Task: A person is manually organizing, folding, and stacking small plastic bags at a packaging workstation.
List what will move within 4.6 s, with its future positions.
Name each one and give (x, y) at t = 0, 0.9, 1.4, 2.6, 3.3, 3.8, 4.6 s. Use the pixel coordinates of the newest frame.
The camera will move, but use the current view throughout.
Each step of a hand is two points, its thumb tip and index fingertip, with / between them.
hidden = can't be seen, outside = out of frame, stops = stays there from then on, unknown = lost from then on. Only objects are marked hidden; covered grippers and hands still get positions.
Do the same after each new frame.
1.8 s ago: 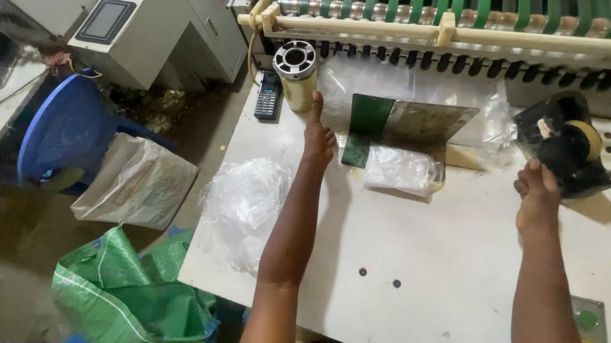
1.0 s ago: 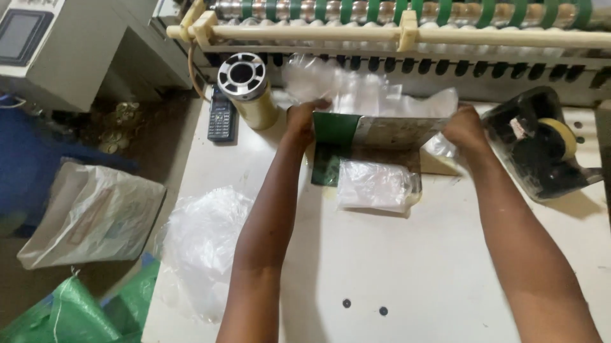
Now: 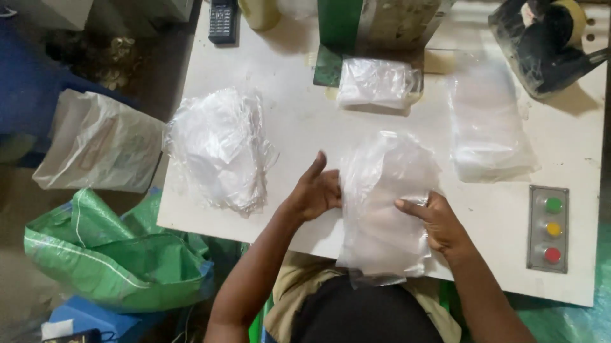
stack of clear plastic bags: (387, 208) (374, 270) (359, 304) (382, 225) (510, 206) (400, 223) (411, 219)
single clear plastic bag: hidden hidden hidden hidden (355, 213) (378, 203) (382, 214)
left hand: (318, 158)/(353, 179) (349, 282)/(359, 271) (393, 315)/(422, 273) (336, 195)/(322, 168) (349, 186)/(353, 201) (362, 186)/(360, 184) (369, 202)/(370, 202)
right hand: (396, 201)/(398, 193) (396, 325)/(360, 284) (430, 327)/(371, 293) (363, 239)/(376, 202) (508, 218)/(531, 211) (410, 242)/(396, 222) (422, 221)/(413, 212)

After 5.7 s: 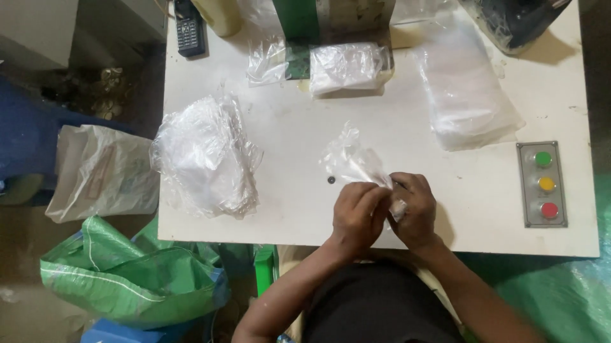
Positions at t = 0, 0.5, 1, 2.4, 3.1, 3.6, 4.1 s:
stack of clear plastic bags: (368, 173) (385, 161) (319, 174) (313, 132) (306, 138) stops
stack of clear plastic bags: (465, 88) (465, 88) (465, 88) (456, 91) (418, 150) (402, 172) (401, 171)
single clear plastic bag: (355, 162) (381, 152) (319, 174) (313, 132) (306, 138) stops
left hand: (390, 192)/(389, 192) (410, 202)/(422, 191) (324, 177)/(331, 145) (315, 156)/(288, 132) (416, 161)/(400, 145) (384, 188)/(381, 190) (376, 155)/(345, 149)
right hand: (377, 193)/(385, 187) (423, 172)/(399, 171) (344, 159)/(325, 165) (454, 90)/(492, 65) (414, 159)/(416, 140) (433, 202)/(439, 161) (398, 189)/(404, 173)

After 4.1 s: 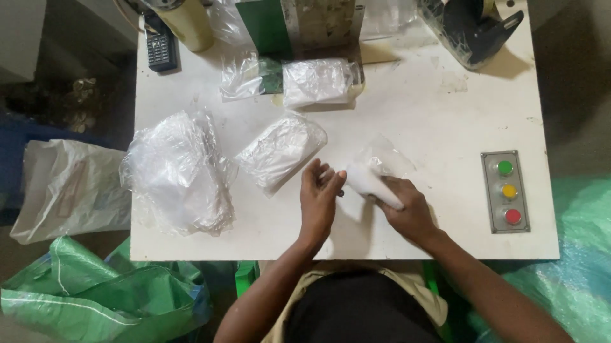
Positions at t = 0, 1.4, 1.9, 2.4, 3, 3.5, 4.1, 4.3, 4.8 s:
stack of clear plastic bags: (374, 181) (454, 192) (381, 213) (405, 212) (388, 193) (378, 175) (353, 183) (342, 202) (375, 199)
single clear plastic bag: hidden (282, 173) (375, 189) (358, 192) (379, 173) (366, 165) (353, 183) (342, 202) (375, 199)
left hand: (346, 168)/(318, 161) (292, 185)/(304, 187) (357, 193)/(343, 179) (356, 192)/(341, 189) (359, 200)/(375, 191) (392, 206)/(394, 204) (386, 232)/(390, 221) (356, 197)/(369, 175) (358, 196)/(356, 164)
right hand: (371, 199)/(376, 184) (450, 193)/(459, 184) (398, 227)/(373, 210) (401, 219)/(396, 209) (389, 191)/(383, 188) (391, 188)/(386, 186) (383, 179)/(375, 199) (385, 187)/(369, 196) (331, 165)/(345, 134)

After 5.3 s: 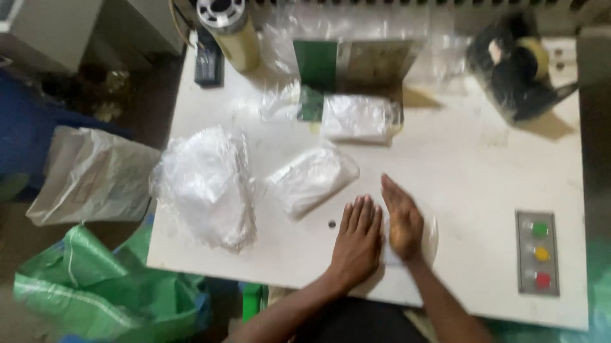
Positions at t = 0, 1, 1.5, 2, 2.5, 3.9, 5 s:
stack of clear plastic bags: (311, 180) (311, 180) (311, 180) (311, 180) (311, 180) (352, 200) (374, 292)
stack of clear plastic bags: (396, 238) (385, 277) (389, 289) (395, 276) (343, 230) hidden hidden
single clear plastic bag: (311, 180) (311, 180) (311, 180) (311, 180) (311, 180) (352, 200) (374, 292)
single clear plastic bag: (396, 238) (385, 277) (389, 289) (395, 276) (343, 230) hidden hidden
left hand: (380, 234)/(380, 207) (379, 252)/(377, 247) (371, 260)/(372, 266) (383, 263)/(376, 266) (342, 239)/(338, 239) (350, 214)/(349, 208) (366, 265)/(360, 263)
right hand: (404, 208)/(391, 184) (396, 252)/(394, 250) (390, 269)/(400, 265) (435, 242)/(419, 229) (575, 71)/(584, 74) (528, 308)/(546, 280) (378, 267)/(385, 267)

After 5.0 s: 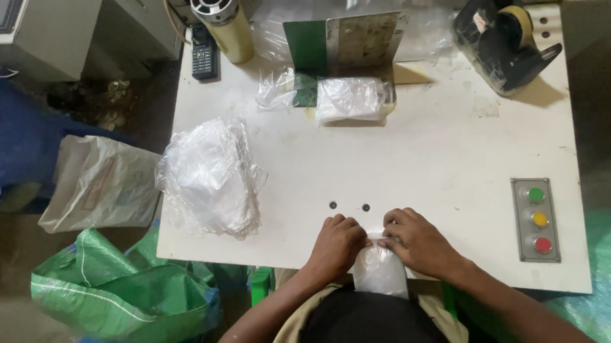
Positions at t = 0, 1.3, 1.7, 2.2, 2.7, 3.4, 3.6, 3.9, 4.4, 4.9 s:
stack of clear plastic bags: (379, 267) (327, 191) (353, 186) (426, 236) hidden hidden hidden hidden hidden hidden
single clear plastic bag: (379, 267) (327, 191) (353, 186) (426, 236) hidden hidden hidden hidden hidden hidden
stack of clear plastic bags: (282, 24) (282, 24) (282, 24) (282, 24) (282, 24) (282, 24) (282, 24) (300, 3) (261, 75) (372, 217)
stack of clear plastic bags: (425, 33) (425, 33) (425, 33) (425, 33) (425, 33) (425, 33) (425, 33) (396, 25) (443, 102) (438, 126)
left hand: (369, 242)/(364, 240) (339, 205)/(336, 204) (371, 207)/(375, 212) (397, 204)/(402, 215) (367, 202)/(356, 188) (238, 26)/(252, 57) outside/(276, 12) (305, 24)/(304, 27) (274, 117)/(264, 114) (314, 177)/(339, 193)
right hand: (381, 243)/(388, 242) (557, 46)/(565, 61) (419, 168)/(418, 179) (445, 236)/(447, 219) (578, 228)/(583, 219) (443, 22)/(457, 50) outside/(435, 11) (413, 36)/(425, 13) (449, 150)/(444, 104) (379, 201)/(380, 194)

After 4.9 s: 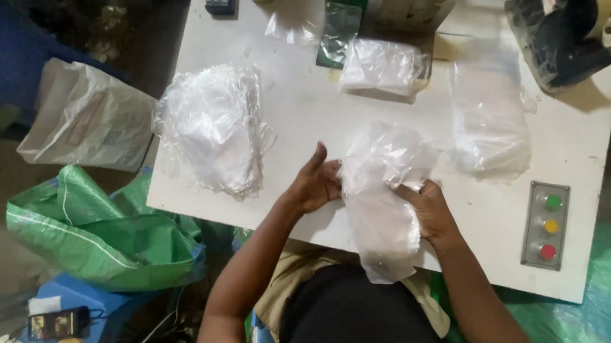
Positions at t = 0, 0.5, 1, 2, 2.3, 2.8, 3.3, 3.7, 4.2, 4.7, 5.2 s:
stack of clear plastic bags: (384, 198) (377, 173) (370, 173) (397, 197) (373, 278) (357, 288) (384, 253) (392, 217) (406, 215) (495, 210) (468, 201)
single clear plastic bag: hidden hidden hidden hidden hidden hidden hidden hidden (213, 128) (212, 123) (315, 155)
left hand: (329, 147)/(352, 168) (393, 235)/(389, 214) (394, 242)/(402, 207) (370, 206)/(371, 192) (342, 291)/(348, 299) (349, 265)/(345, 241) (360, 232)/(374, 233) (383, 206)/(384, 198) (217, 147)/(209, 149) (229, 146)/(219, 150) (309, 162)/(313, 171)
right hand: (392, 183)/(394, 175) (414, 235)/(411, 197) (374, 153)/(363, 122) (391, 197)/(391, 176) (404, 275)/(405, 243) (379, 320)/(342, 283) (401, 266)/(392, 255) (392, 230)/(409, 202) (404, 222)/(410, 203) (499, 222)/(506, 202) (465, 212)/(474, 197)

